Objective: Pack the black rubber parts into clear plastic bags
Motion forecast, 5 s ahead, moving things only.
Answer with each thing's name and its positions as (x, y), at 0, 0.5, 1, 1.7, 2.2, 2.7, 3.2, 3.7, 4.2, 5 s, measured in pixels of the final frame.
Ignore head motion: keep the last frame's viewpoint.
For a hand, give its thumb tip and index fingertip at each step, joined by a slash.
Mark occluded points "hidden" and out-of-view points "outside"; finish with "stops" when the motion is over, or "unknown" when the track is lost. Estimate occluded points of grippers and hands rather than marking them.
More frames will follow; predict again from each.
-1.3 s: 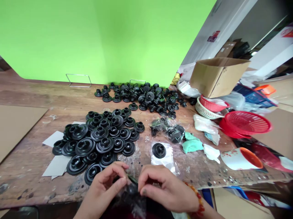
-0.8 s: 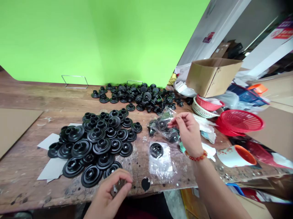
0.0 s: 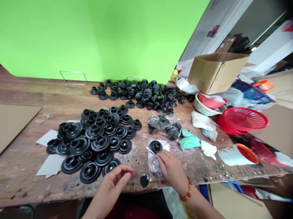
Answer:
black rubber disc part: (111, 168) (111, 168) (111, 168) (125, 156) (126, 162) (125, 172) (124, 165) (123, 166) (121, 178) (143, 114)
clear plastic bag: (155, 159) (125, 184) (104, 215) (109, 193) (116, 197) (107, 200) (121, 199) (116, 194) (115, 188) (146, 114)
left hand: (132, 173)/(135, 172) (125, 176)/(126, 180) (98, 191)/(95, 205) (104, 193)/(105, 199) (120, 182)/(124, 189) (119, 163)/(116, 168) (120, 163)/(118, 169) (117, 161)/(114, 166) unknown
right hand: (159, 158)/(156, 161) (123, 195)/(124, 177) (119, 188)/(125, 197) (123, 156)/(126, 153) (126, 156)/(133, 159) (128, 171)/(131, 171) (129, 169)/(132, 173) (131, 167)/(131, 173) (130, 164)/(132, 167) (151, 111)/(153, 117)

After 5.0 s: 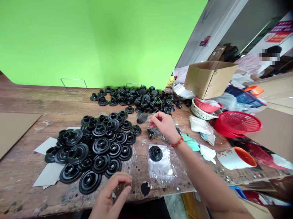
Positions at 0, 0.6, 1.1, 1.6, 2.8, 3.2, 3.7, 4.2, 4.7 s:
black rubber disc part: (142, 119) (152, 114) stops
clear plastic bag: (145, 120) (153, 115) stops
black rubber disc part: (125, 152) (125, 152) (125, 152) (125, 152) (124, 155) (133, 149) (129, 176) (125, 177) (126, 183)
clear plastic bag: hidden (158, 168) (159, 163) (126, 177) (126, 201) (125, 184) (125, 206) (121, 206) (136, 208)
left hand: (130, 186)/(131, 183) (133, 185)/(136, 187) (133, 179)/(138, 179) (120, 175)/(122, 178) (117, 178)/(116, 187) (123, 182)/(124, 187) (124, 174)/(123, 178) (121, 171)/(118, 176) (124, 177)/(122, 169)
right hand: (150, 117)/(152, 122) (155, 163)/(159, 163) (165, 158)/(162, 164) (129, 181)/(127, 165) (127, 156)/(117, 154) (133, 150)/(133, 149) (126, 168)/(130, 172) (131, 173)/(133, 179) (132, 174)/(131, 175)

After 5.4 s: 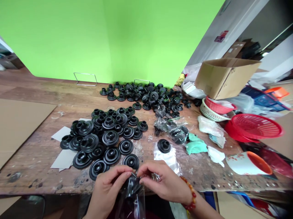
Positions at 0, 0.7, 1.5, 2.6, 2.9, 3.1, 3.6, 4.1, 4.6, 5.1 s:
black rubber disc part: (132, 189) (162, 124) (164, 124) hidden hidden hidden hidden hidden hidden hidden
clear plastic bag: (131, 198) (163, 123) (164, 123) hidden hidden hidden hidden hidden hidden hidden
black rubber disc part: (142, 126) (142, 126) (142, 126) (142, 126) (142, 126) (142, 126) (142, 126) (141, 127) (140, 161) (146, 177)
clear plastic bag: hidden (167, 164) (163, 164) (137, 181) (136, 193) (131, 186) (122, 190) (128, 183) (132, 185) (144, 195)
left hand: (131, 173)/(133, 174) (129, 171)/(129, 163) (129, 167)/(132, 159) (136, 170)/(138, 164) (133, 172)/(128, 183) (129, 167)/(127, 173) (120, 167)/(119, 180) (133, 178)/(135, 185) (137, 177)/(140, 180) (139, 172)/(137, 176)
right hand: (141, 181)/(140, 181) (169, 124)/(170, 128) (165, 157)/(164, 160) (138, 192)/(136, 191) (132, 182)/(131, 170) (131, 171)/(134, 175) (142, 136)/(141, 147) (144, 128)/(141, 125) (142, 156)/(145, 159) (139, 162)/(145, 168)

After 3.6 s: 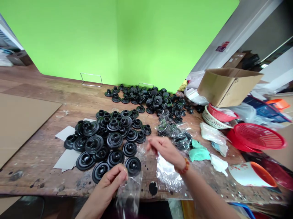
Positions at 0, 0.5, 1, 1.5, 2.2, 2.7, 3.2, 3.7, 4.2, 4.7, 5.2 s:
black rubber disc part: (146, 130) (146, 131) (146, 166) (152, 182) (146, 200) (172, 123) (170, 125) hidden hidden hidden hidden
clear plastic bag: (129, 196) (135, 189) (138, 190) (151, 202) (144, 202) (173, 121) (170, 123) hidden hidden hidden hidden
clear plastic bag: hidden hidden hidden hidden hidden (173, 169) (173, 169) (167, 168) (144, 196) (128, 206) (123, 206)
left hand: (126, 171)/(125, 185) (139, 183)/(140, 191) (143, 183)/(145, 186) (145, 177)/(143, 181) (140, 180)/(138, 185) (135, 173)/(133, 172) (144, 180)/(144, 184) (144, 178)/(143, 183) (145, 175)/(146, 176) (134, 180)/(132, 192) (117, 184)/(112, 191)
right hand: (148, 140)/(146, 151) (150, 132)/(147, 129) (148, 161)/(150, 163) (144, 167)/(150, 173) (156, 178)/(156, 184) (184, 120)/(185, 119) (171, 150)/(171, 152) (170, 157)/(171, 167) (140, 209)/(140, 199) (138, 193)/(143, 193) (141, 186)/(142, 195)

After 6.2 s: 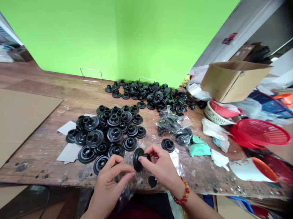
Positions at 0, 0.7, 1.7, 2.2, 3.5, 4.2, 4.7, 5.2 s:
black rubber disc part: (140, 159) (134, 164) (132, 166) (134, 172) (136, 175) (139, 180) (166, 148) (181, 124)
clear plastic bag: (128, 189) (134, 194) (135, 194) (129, 197) (138, 188) (139, 183) (168, 148) (179, 122)
left hand: (133, 171)/(135, 174) (133, 163)/(129, 168) (129, 158)/(126, 163) (132, 158)/(130, 165) (130, 158)/(127, 165) (135, 179)/(134, 186) (127, 164)/(120, 153) (136, 171)/(137, 162)
right hand: (139, 159)/(145, 159) (138, 167)/(140, 172) (138, 165)/(137, 167) (136, 173)/(145, 174) (139, 161)/(142, 168) (152, 190)/(147, 196) (172, 149)/(179, 156) (183, 124)/(183, 120)

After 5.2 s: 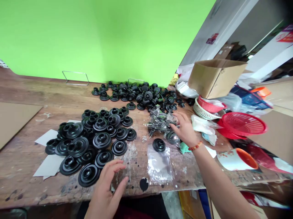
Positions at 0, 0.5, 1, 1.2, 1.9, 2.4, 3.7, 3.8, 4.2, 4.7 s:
black rubber disc part: (130, 134) (130, 134) (130, 134) (130, 134) (130, 134) (129, 136) (126, 173) (125, 175) (125, 178) (125, 189)
clear plastic bag: (160, 166) (157, 164) (154, 162) (131, 201) (116, 201) (121, 191) (132, 200) (131, 204) (128, 201) (122, 194)
left hand: (124, 178)/(124, 168) (126, 175)/(127, 169) (126, 170)/(132, 171) (130, 173)/(132, 163) (110, 168)/(111, 179) (121, 175)/(120, 182) (121, 170)/(120, 173) (120, 170)/(119, 173) (121, 169)/(119, 171) (121, 183)/(119, 191)
right hand: (172, 124)/(171, 119) (157, 157)/(157, 161) (157, 161)/(155, 164) (132, 195)/(131, 194) (123, 168)/(130, 184) (134, 136)/(126, 132) (129, 169)/(128, 170) (130, 175)/(129, 170) (133, 166)/(132, 170) (129, 194)/(133, 195)

